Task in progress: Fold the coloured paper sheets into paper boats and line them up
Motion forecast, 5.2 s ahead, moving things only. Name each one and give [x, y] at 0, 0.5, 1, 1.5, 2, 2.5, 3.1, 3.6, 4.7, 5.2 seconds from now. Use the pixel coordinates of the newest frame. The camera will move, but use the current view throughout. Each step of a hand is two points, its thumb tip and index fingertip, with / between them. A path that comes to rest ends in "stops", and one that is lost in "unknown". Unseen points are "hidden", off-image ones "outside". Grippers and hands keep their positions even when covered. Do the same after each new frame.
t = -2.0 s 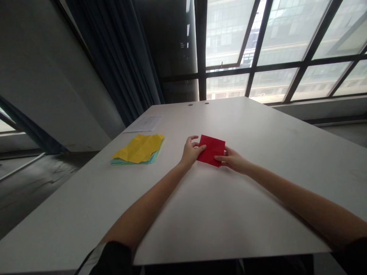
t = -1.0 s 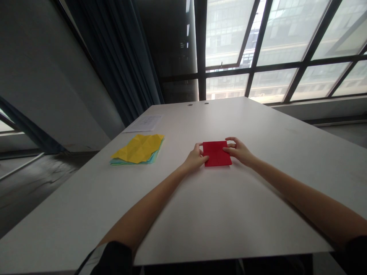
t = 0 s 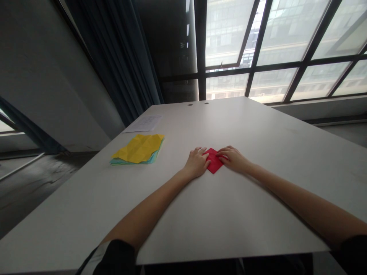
red paper sheet: [213, 160] [212, 160] [213, 156] [214, 156] [213, 156] [213, 156] [213, 156] [213, 156] [212, 153] [212, 151]
left hand: [210, 161]/[210, 156] [212, 163]/[207, 151] [204, 158]/[202, 151] [204, 158]/[206, 153] [210, 161]/[205, 160] [205, 157]/[200, 158] [201, 158]/[204, 156] [203, 159]/[207, 161] [202, 154]/[200, 155] [205, 155]/[203, 150]
right hand: [221, 158]/[215, 157] [218, 161]/[213, 154] [221, 156]/[220, 149] [224, 156]/[220, 154] [221, 159]/[218, 159] [218, 164]/[215, 156] [218, 164]/[215, 156] [218, 164]/[214, 155] [218, 164]/[215, 164] [218, 159]/[218, 159]

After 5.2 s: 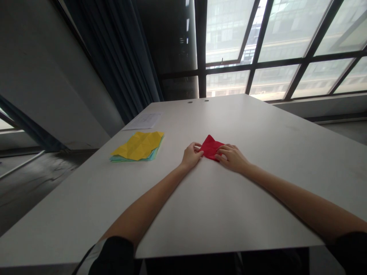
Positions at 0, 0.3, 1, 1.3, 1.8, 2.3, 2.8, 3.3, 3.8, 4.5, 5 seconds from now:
red paper sheet: [211, 148] [212, 142] [223, 130] [214, 139] [211, 151] [212, 153] [213, 152] [212, 155] [211, 155] [210, 154] [212, 157]
left hand: [203, 152]/[202, 147] [204, 147]/[201, 143] [198, 149]/[200, 148] [197, 149]/[200, 148] [203, 152]/[201, 153] [204, 154]/[201, 151] [203, 153]/[201, 151] [205, 155]/[202, 156] [207, 156]/[204, 155] [200, 153]/[201, 151] [203, 157]/[205, 159]
right hand: [216, 156]/[217, 156] [217, 151]/[226, 134] [229, 139]/[239, 128] [226, 145]/[222, 142] [215, 164]/[213, 163] [221, 152]/[221, 145] [223, 153]/[220, 148] [224, 153]/[219, 155] [216, 160]/[213, 155] [215, 162]/[212, 154] [215, 161]/[212, 151]

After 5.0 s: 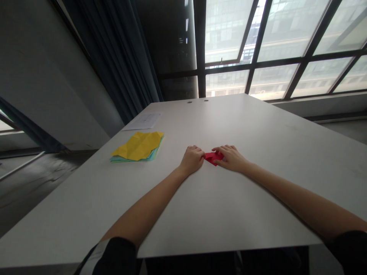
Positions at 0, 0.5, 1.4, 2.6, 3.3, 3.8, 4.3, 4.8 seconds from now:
red paper sheet: [212, 157] [211, 158] [211, 157] [212, 149] [211, 155] [213, 153] [215, 154] [212, 156]
left hand: [203, 157]/[205, 159] [202, 158]/[204, 159] [205, 154]/[206, 156] [212, 149]/[212, 146] [211, 152]/[209, 147] [208, 153]/[208, 149] stops
right hand: [214, 161]/[212, 151] [215, 160]/[215, 164] [215, 163]/[216, 164] [215, 155]/[212, 148] [216, 157]/[211, 149] [219, 154]/[213, 146] [221, 151]/[215, 144] [218, 154]/[212, 149]

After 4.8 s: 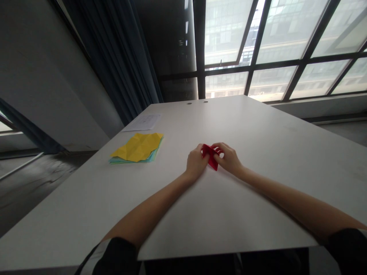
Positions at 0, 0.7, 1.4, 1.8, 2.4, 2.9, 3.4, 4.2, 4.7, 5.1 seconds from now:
left hand: [207, 154]/[208, 150] [208, 153]/[209, 144] [202, 163]/[208, 156] [205, 159]/[207, 153] [208, 160]/[211, 156] [211, 162]/[206, 150] [207, 159]/[204, 145] [209, 164]/[210, 157] [204, 157]/[208, 151] [205, 158]/[209, 157]
right hand: [218, 155]/[212, 150] [220, 152]/[215, 148] [217, 161]/[213, 158] [216, 158]/[212, 156] [217, 157]/[211, 155] [216, 160]/[212, 154] [216, 160]/[212, 154] [216, 160]/[213, 156] [219, 155]/[213, 148] [219, 155]/[214, 155]

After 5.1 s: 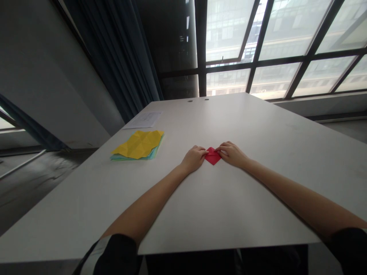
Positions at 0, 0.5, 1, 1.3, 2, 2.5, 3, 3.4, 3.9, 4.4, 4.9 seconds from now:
left hand: [206, 155]/[209, 154] [207, 157]/[214, 157] [201, 157]/[203, 159] [200, 157]/[207, 147] [204, 150]/[205, 150] [205, 153]/[207, 151] [204, 154]/[206, 153] [204, 154]/[206, 155] [210, 158]/[212, 154] [211, 158]/[205, 156] [211, 158]/[203, 153]

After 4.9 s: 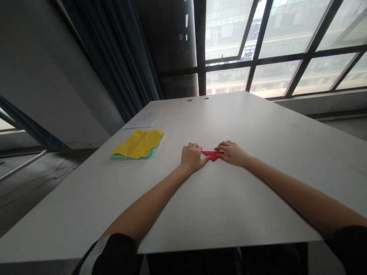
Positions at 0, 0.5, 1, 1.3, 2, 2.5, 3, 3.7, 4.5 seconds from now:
left hand: [211, 157]/[203, 152] [208, 154]/[206, 147] [210, 149]/[209, 150] [209, 149]/[208, 150] [205, 148]/[209, 146] [206, 153]/[211, 152] [210, 154]/[210, 157] [211, 157]/[206, 156] [207, 155]/[207, 152]

